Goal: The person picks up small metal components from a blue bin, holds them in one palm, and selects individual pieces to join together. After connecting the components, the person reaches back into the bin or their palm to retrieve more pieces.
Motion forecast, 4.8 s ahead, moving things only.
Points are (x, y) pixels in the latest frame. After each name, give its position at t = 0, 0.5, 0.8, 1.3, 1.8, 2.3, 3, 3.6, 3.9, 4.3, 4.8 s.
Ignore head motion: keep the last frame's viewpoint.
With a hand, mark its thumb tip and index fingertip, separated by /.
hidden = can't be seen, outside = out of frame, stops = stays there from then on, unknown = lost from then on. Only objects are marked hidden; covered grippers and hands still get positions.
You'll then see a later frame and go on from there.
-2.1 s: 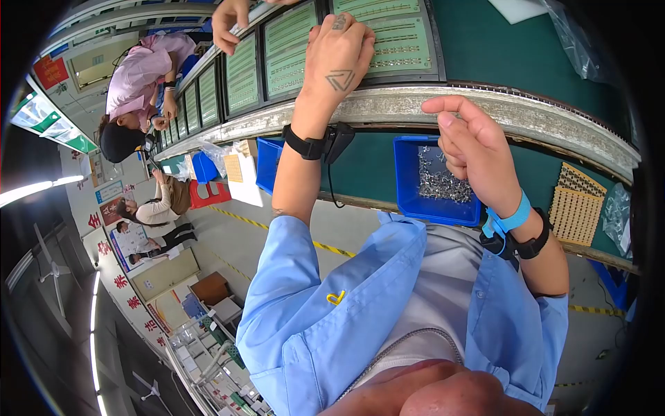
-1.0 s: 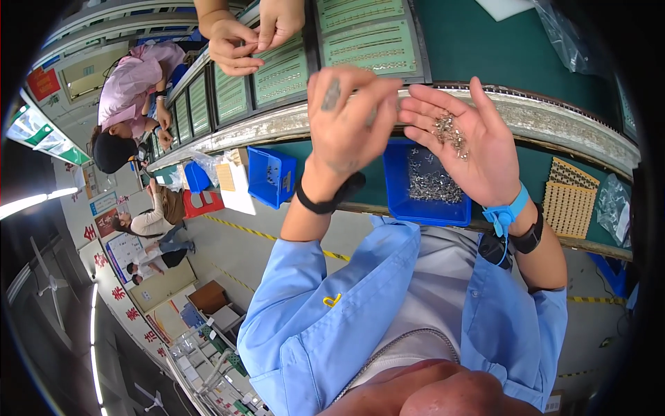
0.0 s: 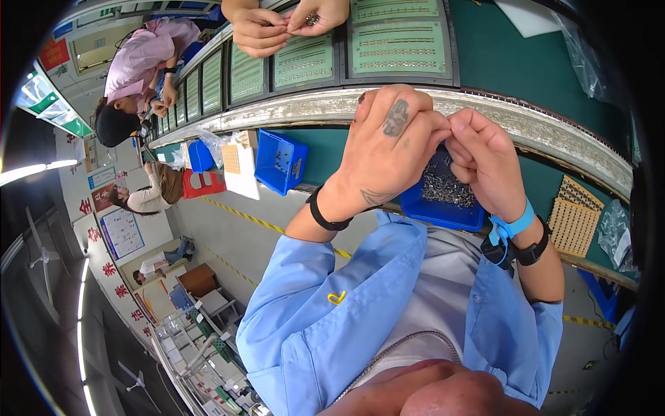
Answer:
handful of small metal components: hidden hidden hidden (464, 147) (463, 150) (463, 151) (479, 159) (478, 160) (461, 151) (470, 149) (481, 146)
left hand: (436, 131)/(440, 122) (431, 142)/(437, 129) (427, 134)/(431, 125) (381, 51)/(377, 47) (383, 44)/(380, 40) (383, 44)/(382, 40) (455, 155)/(459, 148) (453, 156)/(453, 147) (426, 134)/(428, 129) (430, 138)/(427, 134) (440, 142)/(445, 128)
right hand: (455, 117)/(453, 137) (449, 122)/(448, 140) (448, 121)/(443, 136) (436, 133)/(422, 132) (433, 138)/(418, 132) (433, 140)/(418, 134) (491, 99)/(438, 99) (490, 111)/(450, 110) (466, 109)/(431, 115) (440, 135)/(426, 146) (456, 132)/(447, 138)

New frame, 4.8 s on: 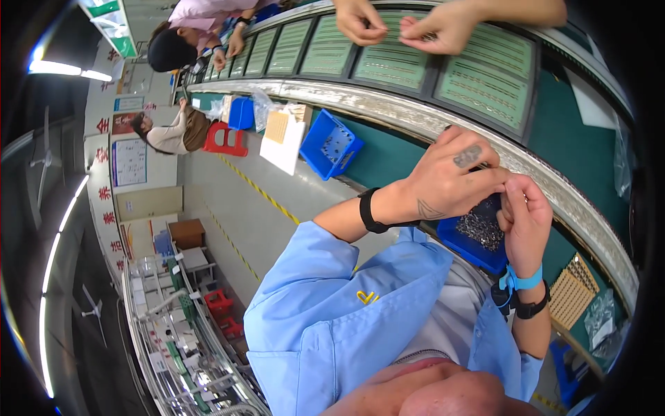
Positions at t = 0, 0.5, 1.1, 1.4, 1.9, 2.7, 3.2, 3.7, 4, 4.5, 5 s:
left hand: (496, 183)/(507, 173) (486, 187)/(500, 180) (478, 92)/(477, 89) (483, 82)/(483, 80) (485, 82)/(485, 79) (484, 90)/(483, 90) (497, 208)/(504, 199) (503, 208)/(503, 198) (500, 191)/(493, 181) (491, 194)/(489, 184) (499, 165)/(497, 159)
right hand: (509, 180)/(500, 182) (507, 182)/(500, 186) (500, 180)/(478, 184) (500, 181)/(479, 184) unknown

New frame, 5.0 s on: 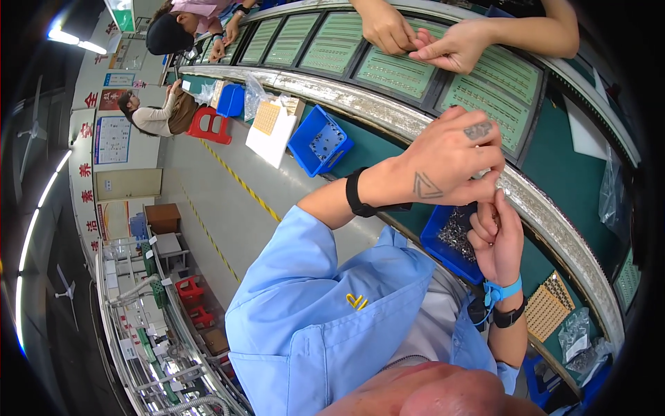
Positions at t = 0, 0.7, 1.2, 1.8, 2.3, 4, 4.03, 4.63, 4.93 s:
handful of small metal components: hidden hidden (497, 225) hidden hidden hidden hidden (488, 212) (486, 207)
left hand: (490, 181)/(489, 175) (489, 197)/(493, 188) (503, 147)/(500, 139) (499, 106)/(495, 102) (497, 106)/(494, 103) (482, 102)/(482, 98) (482, 102)/(483, 99) (476, 198)/(490, 196) (458, 180)/(472, 173)
right hand: (500, 189)/(484, 201) (495, 196)/(493, 206) (505, 185)/(493, 192) (505, 187)/(500, 217) (489, 199)/(494, 243) (478, 197)/(488, 231) (478, 197)/(488, 231) (519, 186)/(478, 172) (528, 185)/(475, 163)

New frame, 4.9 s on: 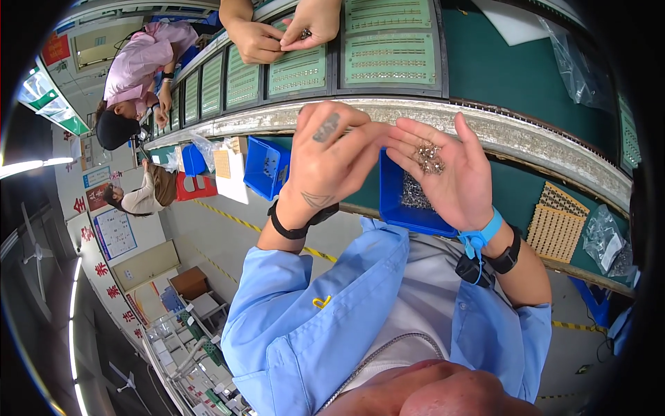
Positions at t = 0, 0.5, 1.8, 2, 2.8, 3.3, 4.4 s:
left hand: (380, 147)/(386, 134) (400, 156)/(412, 147) (386, 62)/(382, 58) (388, 55)/(383, 51) (391, 50)/(389, 46) (388, 98)/(392, 89) (402, 152)/(404, 145)
right hand: (461, 112)/(395, 120) (462, 113)/(392, 121) (401, 154)/(387, 159) (399, 156)/(385, 161) (397, 159)/(384, 164) (456, 114)/(398, 118) (456, 114)/(403, 113)

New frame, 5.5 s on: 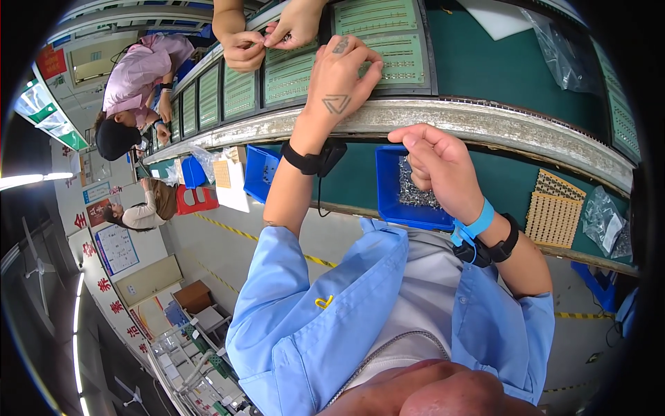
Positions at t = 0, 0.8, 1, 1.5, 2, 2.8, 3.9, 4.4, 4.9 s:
left hand: (379, 66)/(376, 62) (381, 56)/(377, 54) (381, 56)/(377, 53) (379, 54)/(376, 51) (406, 159)/(414, 149) (397, 140)/(395, 136) (390, 139)/(393, 133) (386, 52)/(383, 48) (390, 50)/(389, 45)
right hand: (406, 136)/(389, 138) (401, 143)/(388, 143) (400, 144)/(388, 142) (404, 141)/(389, 143) (457, 104)/(393, 111) (413, 130)/(396, 135) (411, 135)/(407, 147) unknown

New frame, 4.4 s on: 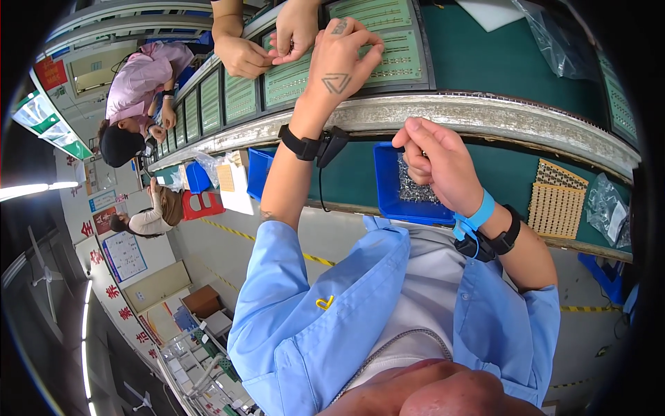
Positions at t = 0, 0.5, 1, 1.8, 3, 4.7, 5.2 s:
handful of small metal components: hidden (422, 157) (422, 157) (426, 138) hidden hidden hidden
left hand: (380, 51)/(377, 47) (384, 48)/(382, 44) (385, 50)/(384, 46) (397, 135)/(406, 122) (394, 95)/(396, 86) (397, 50)/(392, 49) (451, 83)/(455, 69)

